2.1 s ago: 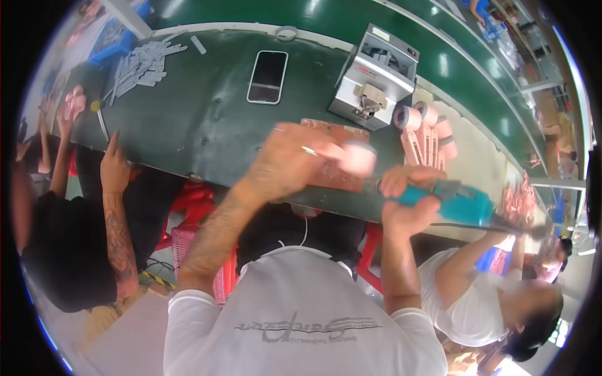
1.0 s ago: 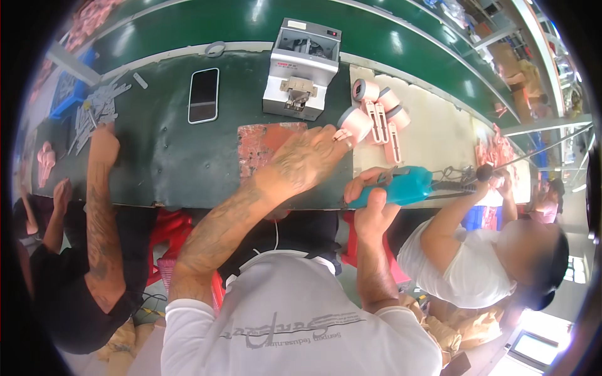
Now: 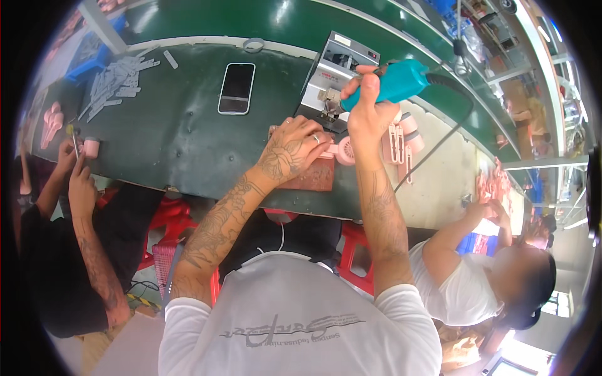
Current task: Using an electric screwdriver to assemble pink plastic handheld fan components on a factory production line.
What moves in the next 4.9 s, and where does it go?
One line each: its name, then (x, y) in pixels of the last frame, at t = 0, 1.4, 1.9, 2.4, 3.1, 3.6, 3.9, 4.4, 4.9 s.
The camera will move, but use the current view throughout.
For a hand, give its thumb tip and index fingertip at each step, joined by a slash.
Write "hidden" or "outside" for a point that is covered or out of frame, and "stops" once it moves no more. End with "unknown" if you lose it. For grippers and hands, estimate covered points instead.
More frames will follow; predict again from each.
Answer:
teal electric screwdriver: (393, 84) (383, 109) (380, 79) (399, 116) (387, 124) (414, 155) (412, 191) (411, 203) (418, 216)
pink handheld fan: (335, 149) (332, 150) (333, 150) (334, 151) (330, 149) (338, 171) (180, 99) (156, 106) (156, 106)
left hand: (327, 151)/(327, 137) (330, 158)/(321, 141) (324, 153)/(329, 140) (322, 153)/(328, 138) (322, 153)/(326, 138) (315, 174)/(320, 164) (170, 114)/(167, 104) (396, 165)/(382, 150) (397, 145)/(378, 138)
right hand: (369, 73)/(360, 73) (354, 105)/(354, 108) (355, 69)/(350, 74) (374, 107)/(366, 105) (357, 120)/(354, 122) (414, 147)/(384, 141) (401, 195)/(375, 178) (394, 208)/(375, 189) (405, 223)/(383, 199)

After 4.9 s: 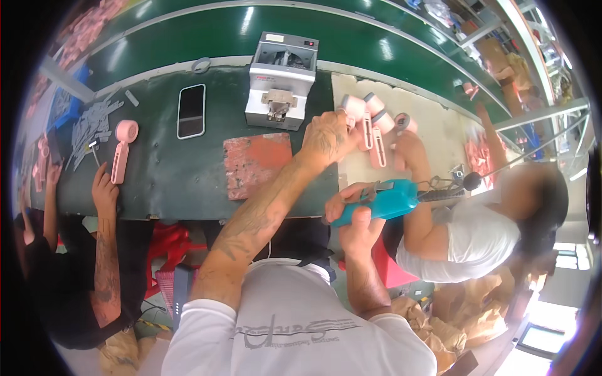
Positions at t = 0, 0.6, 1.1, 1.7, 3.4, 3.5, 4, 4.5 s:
teal electric screwdriver: (384, 202) (360, 141) (339, 126) (339, 127) (335, 93) (332, 96) (325, 103) (327, 82)
pink handheld fan: (352, 114) (287, 165) (285, 168) (285, 169) (289, 156) stops
left hand: (361, 129)/(342, 126) (287, 174)/(281, 160) (288, 173)/(281, 154) (285, 174)/(274, 165) (290, 167)/(284, 144) (289, 167)/(282, 145) (289, 167)/(276, 149) (285, 164)/(279, 144)
right hand: (365, 214)/(344, 191) (335, 154)/(316, 129) (308, 132)/(299, 119) (303, 132)/(297, 120) (297, 95)/(297, 95) (297, 100)/(297, 98) (291, 108)/(297, 111) (292, 81)/(290, 84)

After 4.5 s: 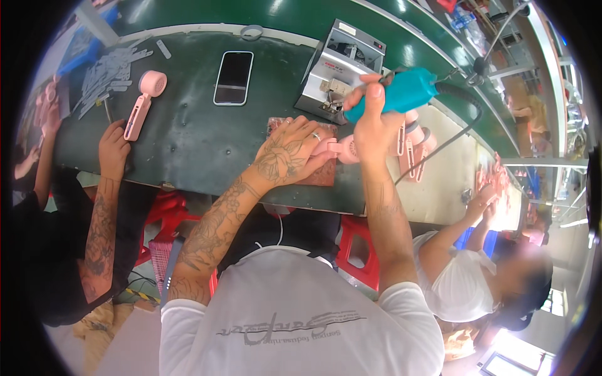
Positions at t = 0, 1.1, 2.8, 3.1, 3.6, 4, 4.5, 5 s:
teal electric screwdriver: (400, 93) (398, 126) (409, 207) (416, 224) (410, 205) (439, 174) (394, 159) (406, 170)
pink handheld fan: (336, 148) (332, 149) (147, 110) stops
pink handheld fan: (411, 119) (411, 119) (411, 119) (397, 104) (422, 136) (343, 158) (318, 162) (321, 161)
left hand: (326, 156)/(322, 134) (321, 155)/(327, 136) (389, 145)/(382, 124) (394, 115)/(377, 103) (396, 138)/(388, 129) (320, 167)/(321, 152) (323, 169)/(323, 151) (325, 172)/(322, 149)
right hand: (369, 81)/(361, 82) (370, 120)/(362, 116) (389, 214)/(373, 190) (398, 230)/(382, 206) (395, 212)/(386, 188) (434, 184)/(396, 148) (380, 165)/(360, 133) (415, 175)/(377, 137)

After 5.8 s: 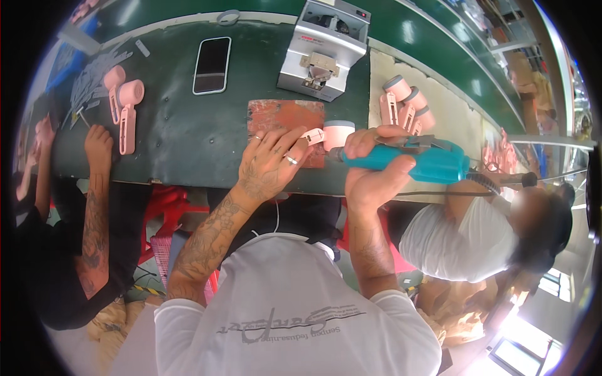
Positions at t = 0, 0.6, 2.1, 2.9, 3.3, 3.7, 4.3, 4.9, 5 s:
teal electric screwdriver: (414, 160) (411, 155) (380, 149) (381, 37) (371, 48) (384, 83) (374, 83) (355, 41) (368, 43)
pink handheld fan: (321, 136) (321, 134) (306, 141) (324, 133) (320, 132) (323, 133) (320, 134) (319, 129) (320, 128)
left hand: (305, 149)/(304, 139) (307, 146)/(302, 140) (310, 148)/(309, 126) (314, 135)/(313, 126) (313, 134)/(310, 124) (316, 134)/(310, 123) (312, 131)/(310, 120) (309, 127)/(306, 118) (309, 126)/(306, 117)
right hand: (412, 168)/(380, 126) (402, 162)/(372, 122) (356, 157)/(349, 110) (353, 28)/(342, 29) (344, 42)/(333, 51) (351, 78)/(343, 75) (342, 76)/(337, 84) (322, 38)/(323, 42) (331, 36)/(329, 38)

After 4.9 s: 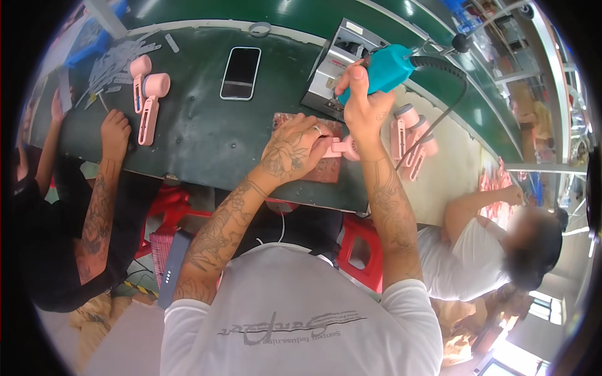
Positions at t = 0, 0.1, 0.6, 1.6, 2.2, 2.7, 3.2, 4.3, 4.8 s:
teal electric screwdriver: (382, 71) (394, 75) (401, 102) (400, 129) (432, 201) (417, 208) (419, 215) (425, 173) (437, 115)
pink handheld fan: (338, 147) (339, 146) (338, 151) (336, 147) (257, 128) (180, 85) (149, 69) stops
pink handheld fan: (400, 127) (400, 127) (400, 127) (400, 127) (400, 127) (400, 127) (400, 127) (381, 150) (343, 154)
left hand: (328, 144)/(325, 136) (327, 144)/(325, 134) (326, 147)/(323, 139) (328, 143)/(327, 138) (252, 143)/(250, 137) (177, 95)/(161, 81) (149, 65)/(150, 45) (371, 156)/(369, 145) (332, 160)/(335, 140)
right hand: (355, 65)/(353, 68) (364, 65)/(359, 65) (378, 91)/(370, 90) (371, 126)/(364, 126) (437, 209)/(406, 177) (413, 220)/(387, 191) (408, 223)/(388, 196) (413, 173)/(409, 155) (419, 106)/(394, 90)

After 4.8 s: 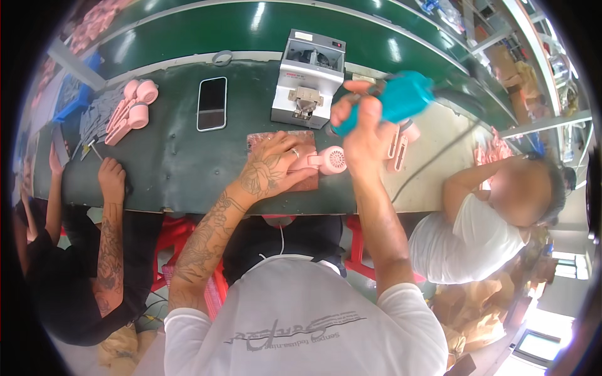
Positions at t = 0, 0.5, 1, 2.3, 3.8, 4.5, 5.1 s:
teal electric screwdriver: (393, 100) (336, 68) (357, 99) (348, 76) (390, 172) (355, 171) (357, 177)
pink handheld fan: (317, 161) (310, 153) (312, 153) (309, 154) (322, 168) (149, 125) (155, 123)
left hand: (308, 168)/(308, 149) (313, 166)/(307, 142) (311, 165)/(302, 144) (303, 162)/(306, 143) (296, 178)/(302, 163) (142, 135)/(137, 124) (214, 129)/(210, 130)
right hand: (369, 96)/(346, 88) (307, 72)/(305, 76) (327, 102)/(323, 103) (322, 78)/(315, 83) (367, 174)/(355, 164) (331, 179)/(330, 169) (333, 186)/(334, 174)

